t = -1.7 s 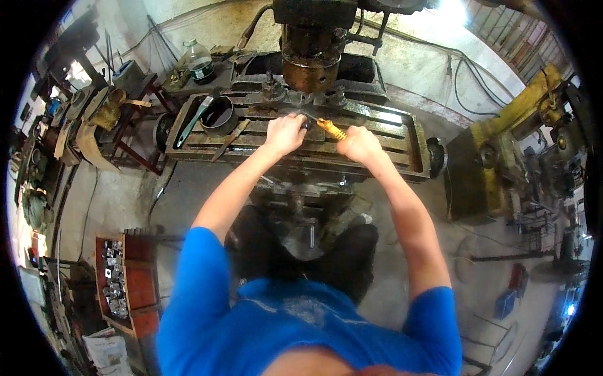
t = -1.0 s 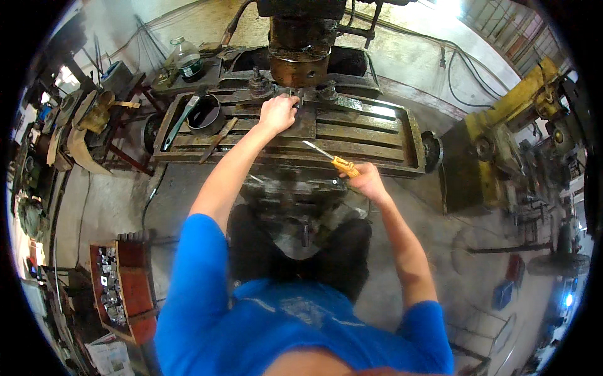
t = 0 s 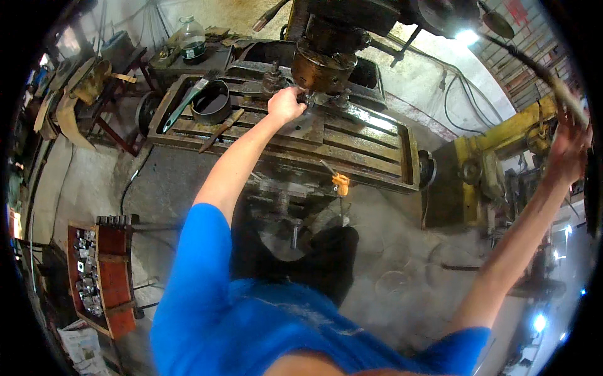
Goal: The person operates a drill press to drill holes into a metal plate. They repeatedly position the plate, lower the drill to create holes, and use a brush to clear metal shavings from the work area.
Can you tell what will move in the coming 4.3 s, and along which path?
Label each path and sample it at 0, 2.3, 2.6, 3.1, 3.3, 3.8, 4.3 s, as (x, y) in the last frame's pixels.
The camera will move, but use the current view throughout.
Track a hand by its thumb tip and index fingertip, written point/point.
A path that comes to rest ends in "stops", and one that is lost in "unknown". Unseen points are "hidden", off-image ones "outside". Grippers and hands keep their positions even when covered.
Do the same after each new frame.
green-handled brush: (187, 102) (213, 117) (278, 103) (290, 107) (288, 112) (278, 130) (290, 133)
drill press feed lever with pale grip: hidden (485, 107) (489, 108) (487, 112) (482, 115) (471, 116) (476, 113)
left hand: (303, 106)/(300, 94) (200, 123)/(204, 118) (268, 111)/(270, 106) (282, 118)/(280, 111) (277, 123)/(277, 119) (260, 145)/(264, 139) (276, 151)/(275, 137)

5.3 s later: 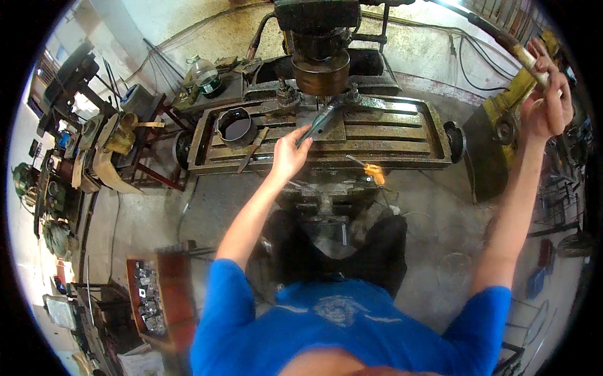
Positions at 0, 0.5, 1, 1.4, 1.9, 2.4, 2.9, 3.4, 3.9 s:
yellow air blow gun: (373, 172) (373, 172) (373, 172) (373, 172) (398, 158) (339, 116) (372, 169) (355, 178) (357, 199)
green-handled brush: (318, 122) (313, 116) (236, 131) (219, 125) (224, 131) stops
drill press feed lever with pale grip: (504, 39) (503, 13) outside hidden hidden hidden hidden hidden hidden
left hand: (310, 140)/(308, 127) (304, 131)/(303, 119) (232, 145)/(229, 130) (221, 139)/(217, 128) (216, 147)/(206, 134) (162, 197)/(155, 188) (139, 292)/(135, 288) (148, 287)/(141, 290) (147, 288)/(143, 288)

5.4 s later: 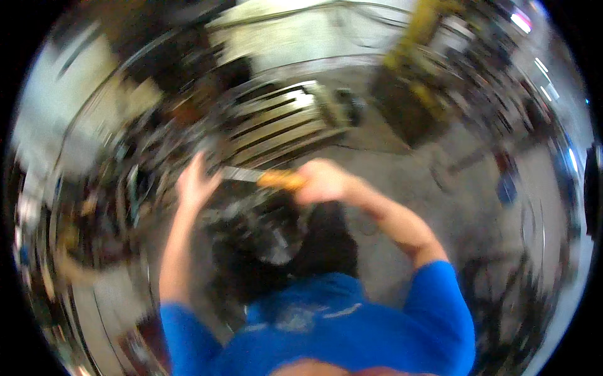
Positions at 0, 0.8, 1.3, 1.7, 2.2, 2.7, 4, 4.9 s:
drill press feed lever with pale grip: outside outside outside outside outside (313, 2) (308, 18) (309, 18)
small metal block: hidden (205, 141) (204, 132) (206, 128) (205, 133) (205, 131) (207, 133) (199, 136)
left hand: (220, 173)/(206, 150) (209, 147)/(205, 141) (205, 139)/(197, 134) (209, 136)/(201, 128) (208, 137)/(199, 136) (208, 136)/(199, 135) (209, 136)/(200, 135) (192, 175)/(190, 166)
right hand: (303, 198)/(306, 192) (290, 179)/(286, 171) (345, 124)/(330, 114) unknown

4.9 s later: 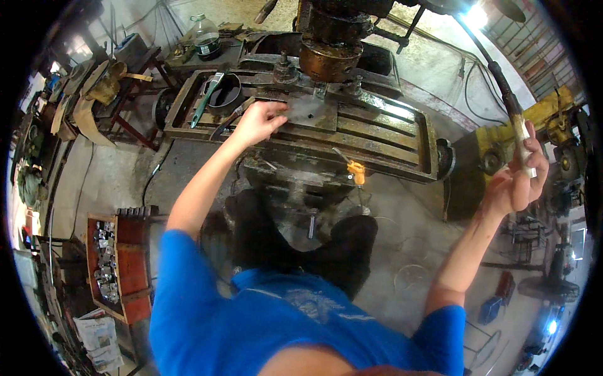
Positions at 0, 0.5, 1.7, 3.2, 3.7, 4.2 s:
drill press feed lever with pale grip: (508, 96) (494, 96) (497, 91) hidden hidden hidden
left hand: (284, 120)/(286, 110) (203, 165)/(205, 155) (101, 230)/(99, 228) (162, 183)/(162, 176) (303, 98)/(298, 84) (316, 100)/(312, 85)
right hand: (518, 171)/(528, 159) (501, 167)/(508, 161) (507, 163)/(512, 157) (555, 126)/(563, 111) (401, 265)/(399, 254) (397, 271)/(395, 260)

